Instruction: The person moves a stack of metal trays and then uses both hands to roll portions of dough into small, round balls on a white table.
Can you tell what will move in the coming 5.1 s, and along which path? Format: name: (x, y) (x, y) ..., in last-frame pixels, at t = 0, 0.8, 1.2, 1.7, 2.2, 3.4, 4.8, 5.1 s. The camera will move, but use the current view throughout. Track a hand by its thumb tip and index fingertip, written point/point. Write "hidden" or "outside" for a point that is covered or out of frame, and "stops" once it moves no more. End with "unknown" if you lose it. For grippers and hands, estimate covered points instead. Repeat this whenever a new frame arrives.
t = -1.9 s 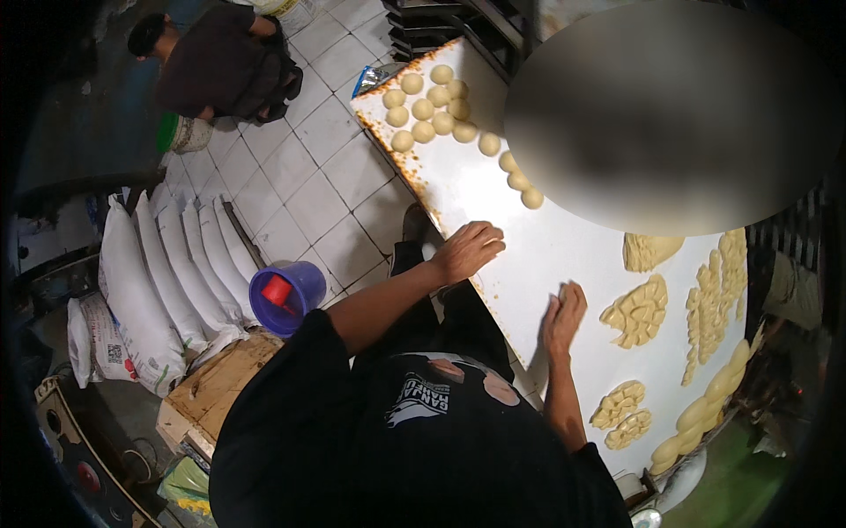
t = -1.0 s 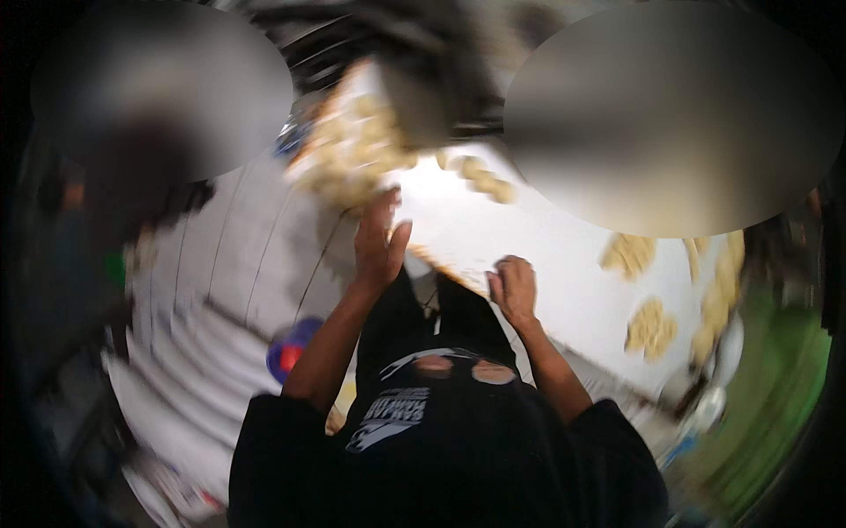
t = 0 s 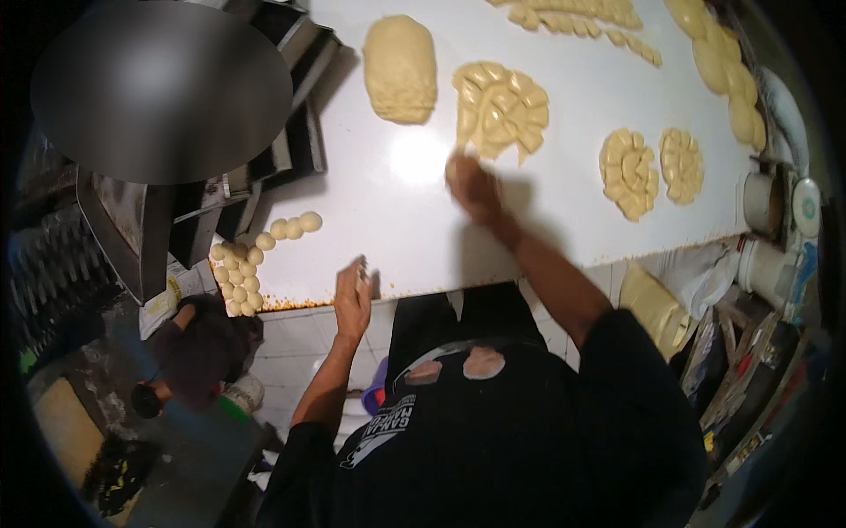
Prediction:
small dough ball: (361, 275) (360, 263) (347, 206) (346, 256) (388, 253) (261, 280) stops
small dough ball: (456, 169) (455, 238) (464, 202) (461, 201) (443, 211) (272, 266) stops
small dough ball: hidden hidden hidden hidden hidden hidden (393, 271) (395, 250)
small dough ball: hidden hidden hidden hidden hidden hidden (455, 250) (449, 233)
left hand: (371, 278)/(367, 260) (385, 250)/(383, 246) (371, 196)/(368, 188) (389, 254)/(375, 240) (401, 244)/(394, 247) (328, 266)/(311, 248) (408, 263)/(404, 259) (410, 241)/(404, 239)
right hand: (447, 192)/(450, 182) (432, 240)/(441, 234) (435, 215)/(442, 207) (439, 219)/(445, 210) (423, 224)/(432, 214) (463, 204)/(474, 194) (434, 244)/(440, 233) (431, 230)/(440, 223)

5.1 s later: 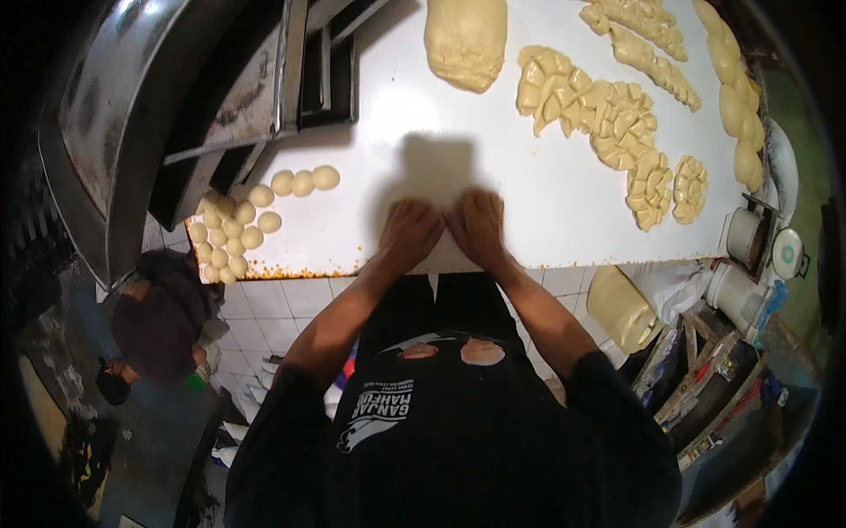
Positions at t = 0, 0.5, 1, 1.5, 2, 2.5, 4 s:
small dough ball: (415, 219) (381, 173) (400, 217) (369, 249) (374, 191) (382, 237) (269, 243)
small dough ball: (477, 210) (497, 158) (506, 199) (482, 209) (468, 148) (494, 190) (285, 198)
left hand: (433, 212)/(427, 209) (412, 185)/(403, 180) (413, 214)/(410, 210) (393, 245)/(390, 235) (406, 204)/(398, 201) (402, 234)/(397, 220) (433, 227)/(436, 226)
right hand: (458, 204)/(469, 198) (470, 183)/(484, 176) (479, 194)/(488, 179) (472, 200)/(477, 197) (443, 176)/(456, 170) (472, 201)/(473, 181) (540, 137)/(548, 111)

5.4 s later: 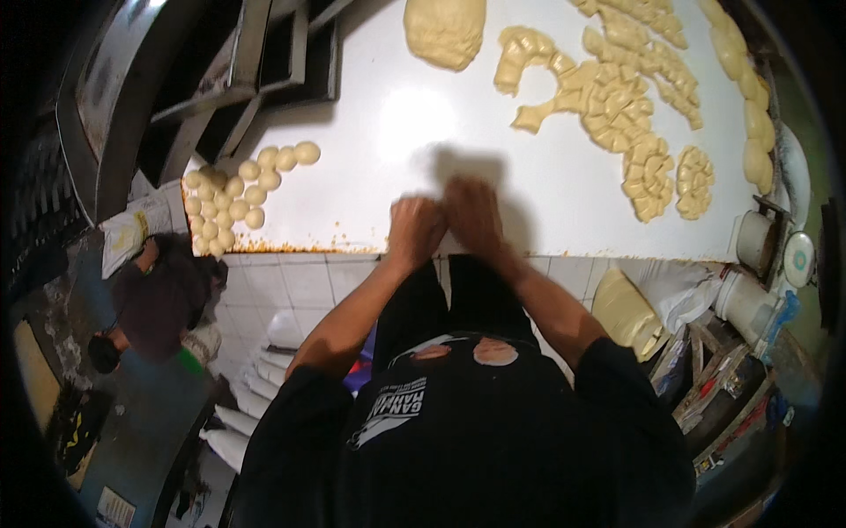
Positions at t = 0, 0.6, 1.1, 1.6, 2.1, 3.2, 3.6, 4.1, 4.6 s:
small dough ball: (418, 215) (398, 170) (389, 208) (381, 233) (350, 186) (337, 193) (267, 235) (238, 233) (238, 233)
small dough ball: (468, 199) (492, 148) (456, 38) (456, 200) (456, 135) (434, 133) (348, 168) (271, 208) (271, 208)
small dough ball: (526, 119) (526, 119) (526, 119) (526, 119) (526, 119) (526, 119) (526, 119) (526, 119) (426, 207)
left hand: (438, 209)/(427, 196) (425, 183)/(414, 180) (415, 219)/(410, 209) (406, 229)/(398, 226) (382, 187)/(373, 186) (367, 189)/(360, 188) (282, 230)/(271, 224) (376, 192)/(373, 172) (414, 202)/(419, 205)
right hand: (452, 199)/(459, 181) (462, 169)/(474, 157) (445, 49)/(455, 46) (432, 205)/(443, 193) (436, 156)/(441, 145) (417, 156)/(426, 148) (353, 182)/(347, 153) (518, 130)/(545, 123) (532, 126)/(547, 110)

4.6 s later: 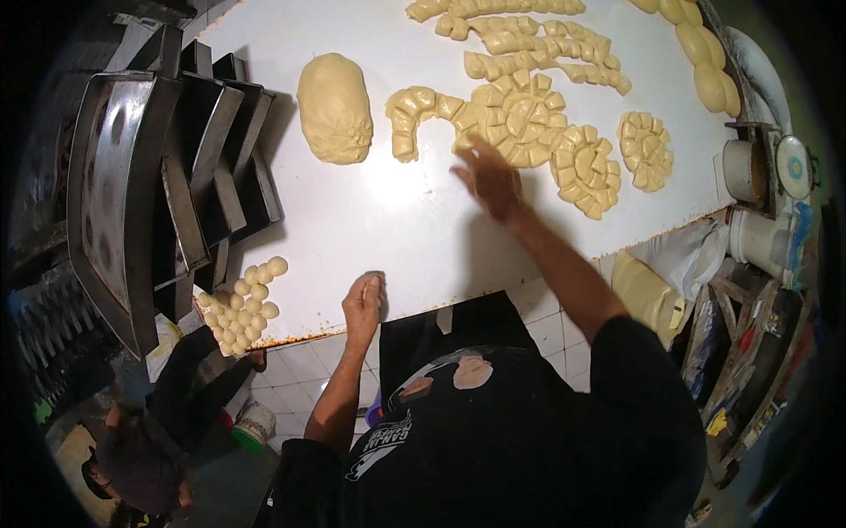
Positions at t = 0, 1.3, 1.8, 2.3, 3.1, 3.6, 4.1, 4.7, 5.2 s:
small dough ball: (374, 286) (384, 268) (334, 264) (307, 144) (344, 248) (364, 287) (283, 299) stops
small dough ball: (467, 143) (429, 241) (448, 196) (431, 244) (407, 196) (430, 228) (291, 251) stops
small dough ball: (404, 148) (404, 148) (404, 148) (404, 148) (404, 148) (404, 148) (404, 148) (415, 253) (378, 297)
small dough ball: hidden hidden hidden hidden hidden hidden hidden (406, 108) (406, 131)
left hand: (376, 278)/(383, 277) (398, 259)/(390, 253) (373, 264)/(361, 256) (334, 146)/(324, 140) (373, 246)/(366, 249) (389, 272)/(381, 268) (311, 296)/(298, 285) (415, 254)/(414, 243) (383, 303)/(381, 294)
right hand: (454, 176)/(461, 156) (414, 242)/(421, 232) (431, 203)/(437, 195) (416, 255)/(420, 243) (400, 227)/(407, 215) (428, 235)/(421, 220) (358, 255)/(364, 235) (416, 270)/(419, 262) (407, 156)/(402, 135)

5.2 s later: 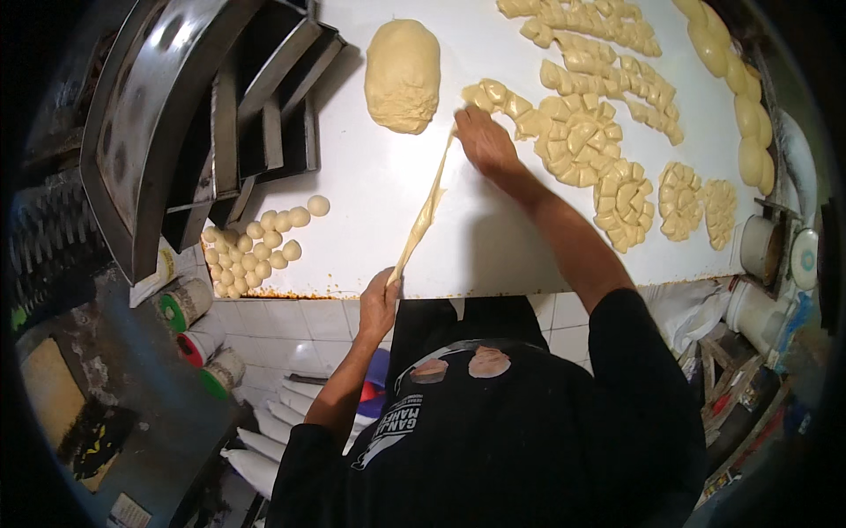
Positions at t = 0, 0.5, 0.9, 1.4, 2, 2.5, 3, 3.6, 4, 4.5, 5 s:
small dough ball: (395, 275) (397, 245) (361, 249) (378, 256) (377, 242) (361, 256) (398, 217) (358, 167) (387, 254) (371, 217) (400, 253)
small dough ball: (464, 119) (424, 208) (486, 224) (449, 248) (447, 211) (491, 214) (461, 195) (455, 184) (478, 251) (466, 182) (458, 223)
left hand: (397, 281)/(396, 272) (402, 253)/(402, 241) (378, 263)/(383, 244) (395, 247)/(386, 241) (374, 220)/(379, 224) (397, 250)/(384, 241) (416, 218)/(410, 217) (374, 173)/(371, 163) (415, 244)/(413, 236) (398, 211)/(389, 214) (423, 253)/(417, 248)
right hand: (459, 143)/(459, 121) (428, 228)/(423, 211) (482, 226)/(485, 210) (437, 248)/(441, 230) (431, 225)/(432, 212) (472, 228)/(475, 215) (437, 197)/(453, 191) (433, 181)/(443, 175) (462, 261)/(466, 248) (435, 193)/(449, 185) (435, 237)/(442, 228)

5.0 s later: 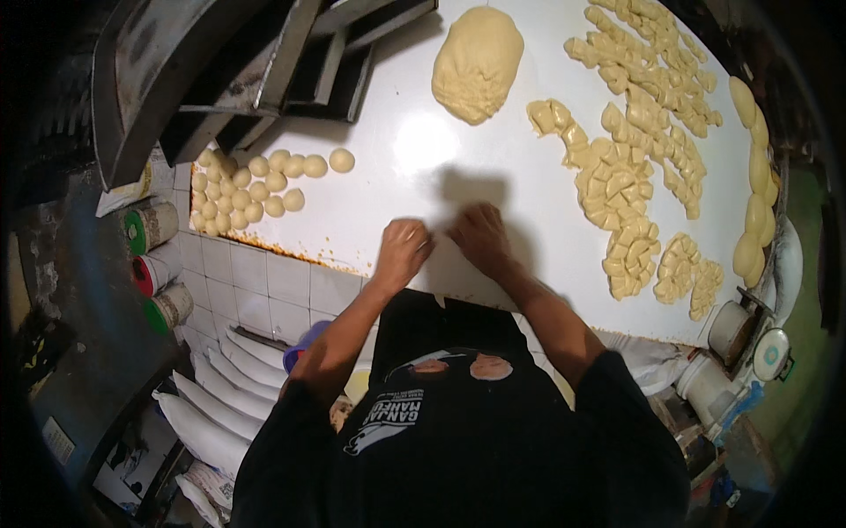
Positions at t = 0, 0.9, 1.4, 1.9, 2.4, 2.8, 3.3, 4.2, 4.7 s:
small dough ball: (408, 236) (382, 221) (358, 148) stops
small dough ball: (476, 223) (390, 146) hidden hidden hidden hidden hidden hidden hidden
small dough ball: hidden (542, 139) (574, 144) (456, 278) (390, 222) (402, 198) (452, 81) (386, 234) (420, 241)
small dough ball: hidden hidden hidden (564, 138) (524, 255) (520, 217) (506, 240) (505, 218) (495, 223)
left hand: (429, 243)/(425, 236) (401, 224)/(398, 211) (400, 210)/(401, 176) (441, 255)/(452, 257) (413, 234)/(419, 208) (420, 218)/(414, 211) (469, 92)/(465, 85) (419, 231)/(412, 227) (432, 236)/(426, 229)
right hand: (448, 230)/(458, 223) (386, 163)/(398, 137) (559, 159)/(576, 145) (484, 248)/(506, 215) (500, 260)/(508, 249) (484, 232)/(500, 220) (483, 234)/(495, 231) (468, 217)/(482, 213) (473, 220)/(478, 209)

